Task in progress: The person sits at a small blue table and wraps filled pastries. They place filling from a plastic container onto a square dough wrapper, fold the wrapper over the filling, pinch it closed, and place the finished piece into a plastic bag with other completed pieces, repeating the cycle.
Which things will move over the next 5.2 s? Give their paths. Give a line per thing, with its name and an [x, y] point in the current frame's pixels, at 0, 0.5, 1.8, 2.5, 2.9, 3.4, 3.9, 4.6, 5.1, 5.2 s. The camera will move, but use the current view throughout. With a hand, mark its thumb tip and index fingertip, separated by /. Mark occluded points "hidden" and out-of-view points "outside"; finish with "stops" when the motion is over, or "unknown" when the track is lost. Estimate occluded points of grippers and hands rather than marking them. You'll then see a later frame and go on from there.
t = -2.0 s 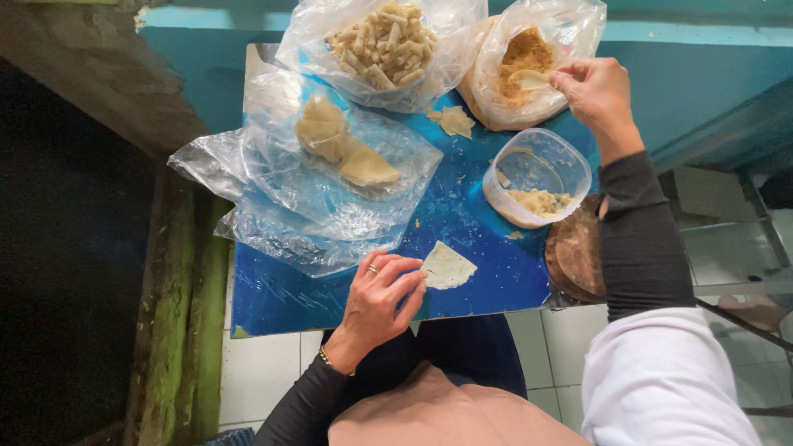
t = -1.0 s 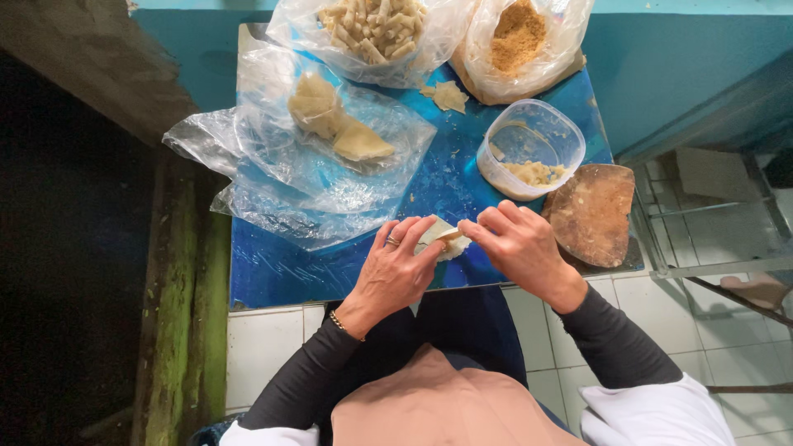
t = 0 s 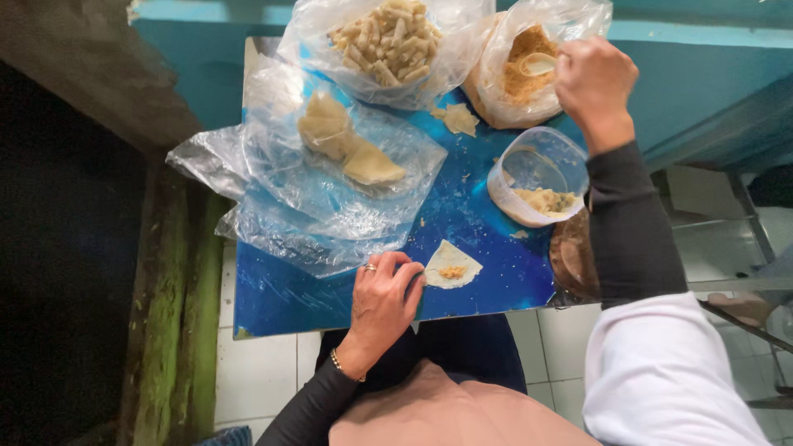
small white plastic spoon: [543, 64] [525, 86] stops
pale dough wrapper: [451, 266] [449, 264] [445, 262] [444, 259] [442, 260] [443, 258] [443, 252] stops
left hand: [422, 280]/[419, 272] [420, 272]/[416, 268] [427, 265]/[428, 263] [437, 272]/[439, 270] [424, 260]/[422, 259] [432, 273]/[436, 264] [437, 266]/[436, 260] [441, 268]/[437, 263] [442, 262]/[436, 256] [442, 262]/[437, 257]
right hand: [561, 55]/[557, 62] [475, 265]/[483, 255] [459, 273]/[456, 261] [449, 286]/[451, 268] [447, 285]/[448, 272] [447, 284]/[447, 267] [446, 262]/[447, 255] [451, 260]/[450, 254] stops

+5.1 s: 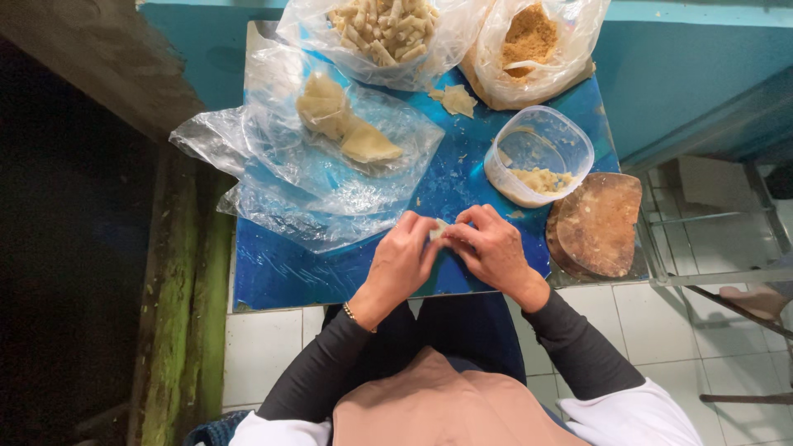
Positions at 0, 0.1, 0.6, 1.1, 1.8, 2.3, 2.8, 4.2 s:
pale dough wrapper: [439, 230] [441, 230] [442, 229] [439, 226] [430, 92] outside hidden hidden
pale dough wrapper: hidden hidden hidden hidden hidden [370, 148] [396, 125] [447, 250]
left hand: [440, 243]/[434, 238] [440, 244]/[436, 239] [434, 240]/[432, 234] [432, 235]/[430, 228] [395, 208]/[389, 192] [381, 207]/[381, 193] [384, 171]/[383, 149] [429, 269]/[428, 260]
right hand: [445, 241]/[449, 232] [446, 237]/[448, 231] [447, 236]/[448, 228] [449, 231]/[444, 218] [445, 105]/[432, 88] [374, 156]/[378, 148] [416, 103]/[413, 105] [528, 202]/[542, 188]

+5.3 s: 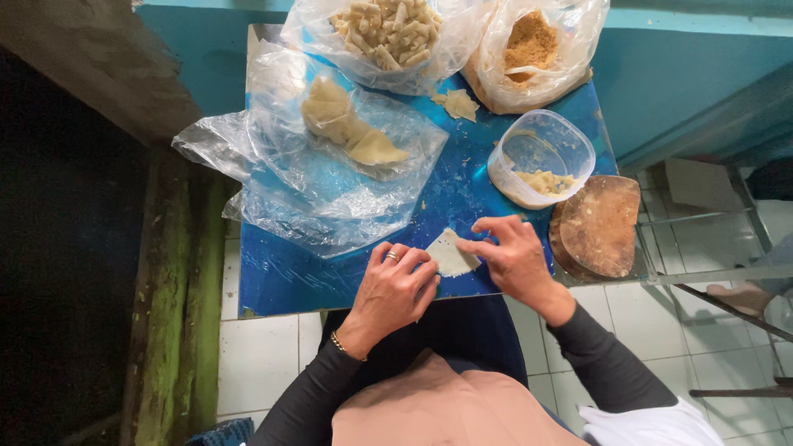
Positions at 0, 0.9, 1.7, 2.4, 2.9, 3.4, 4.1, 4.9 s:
small white plastic spoon: [524, 69] [522, 66] [522, 130] [463, 243] [533, 142] [525, 77] stops
left hand: [434, 280]/[431, 272] [437, 286]/[433, 278] [425, 269]/[429, 257] [434, 278]/[449, 252] [415, 268]/[414, 252] [427, 265]/[420, 263] [434, 267]/[432, 255] [437, 252]/[435, 249]
right hand: [486, 248]/[460, 241] [534, 56]/[533, 60] [544, 128]/[540, 129] [473, 243]/[477, 237] [558, 138]/[557, 137] [524, 107]/[530, 108] [458, 265]/[467, 253] [449, 256]/[452, 250]

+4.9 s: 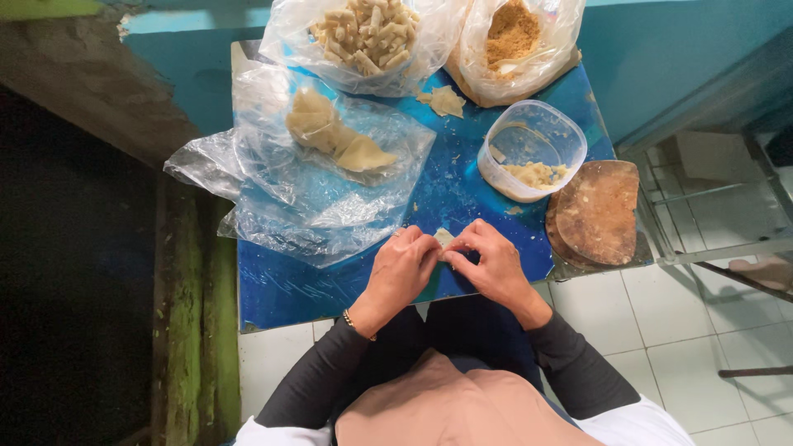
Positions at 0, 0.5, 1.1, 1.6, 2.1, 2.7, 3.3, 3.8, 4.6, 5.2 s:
pale dough wrapper: [444, 244] [444, 242] [445, 250] [445, 246] [445, 246] [430, 110] hidden hidden hidden hidden
pale dough wrapper: hidden hidden hidden hidden hidden hidden [370, 154] [401, 160] [445, 248] [451, 252]
left hand: [437, 252]/[434, 248] [437, 256]/[434, 251] [442, 265]/[440, 262] [436, 260]/[436, 256] [434, 249]/[438, 241] [438, 231]/[434, 224] [442, 231]/[439, 231] [389, 183]/[380, 170] [444, 276]/[442, 266] [444, 282]/[441, 272]
right hand: [449, 254]/[452, 248] [450, 255]/[451, 248] [455, 257]/[458, 249] [451, 256]/[454, 242] [449, 250]/[450, 235] [454, 121]/[442, 115] [384, 165]/[383, 153] [423, 152]/[411, 145] [464, 269]/[455, 255] [535, 196]/[535, 183]

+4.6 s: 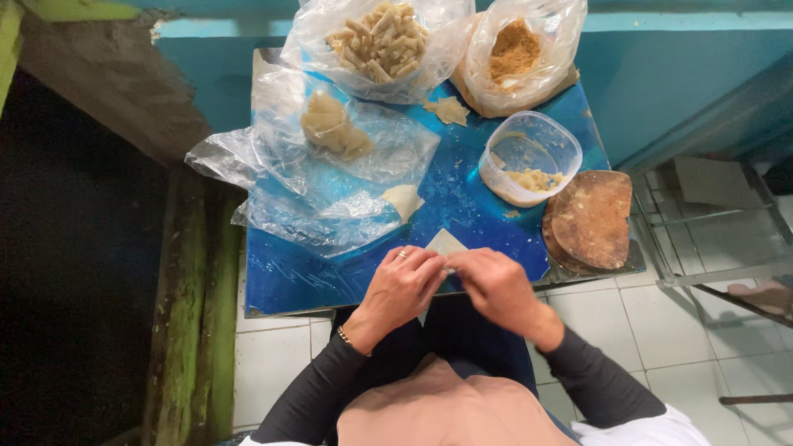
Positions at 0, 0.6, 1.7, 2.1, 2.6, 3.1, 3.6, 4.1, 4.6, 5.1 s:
left hand: [443, 276]/[441, 266] [443, 282]/[441, 273] [445, 283]/[442, 274] [444, 284]/[442, 273] [444, 284]/[442, 273] [445, 287]/[442, 275] [446, 288]/[443, 279] [444, 288]/[438, 283] stops
right hand: [463, 270]/[454, 256] [534, 205]/[535, 193] [529, 203]/[541, 189] [477, 251]/[444, 234] [476, 263]/[446, 246] [459, 254]/[453, 239] [481, 236]/[454, 235] [514, 80]/[517, 73] [520, 79]/[525, 73] [526, 72]/[521, 70]

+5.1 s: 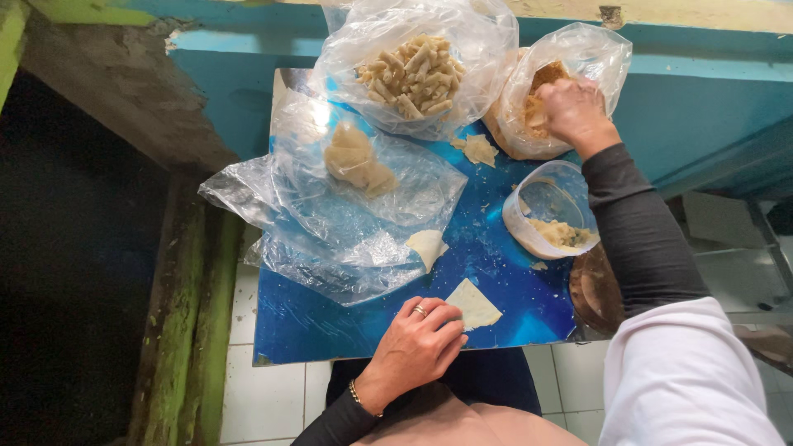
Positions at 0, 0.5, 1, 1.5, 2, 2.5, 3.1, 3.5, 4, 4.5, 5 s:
small white plastic spoon: [537, 109] [558, 113] [562, 108] [565, 108] [503, 237] [472, 298] [474, 304] [534, 212] [547, 115] stops
left hand: [463, 338]/[455, 332] [460, 334]/[456, 326] [458, 330]/[453, 324] [457, 330]/[451, 325] [445, 320]/[447, 308] [443, 314]/[450, 299] [441, 312]/[448, 298] [465, 308]/[464, 295] [434, 314]/[430, 299] [440, 305]/[435, 303] [460, 321]/[458, 311]
right hand: [550, 105]/[545, 103] [563, 104]/[559, 99] [575, 106]/[567, 97] [578, 111]/[569, 102] [526, 236]/[513, 224] [500, 309]/[480, 289] [502, 317]/[483, 298] [564, 221]/[563, 216] [555, 123]/[546, 112] [488, 305]/[495, 300] [472, 322]/[477, 302]

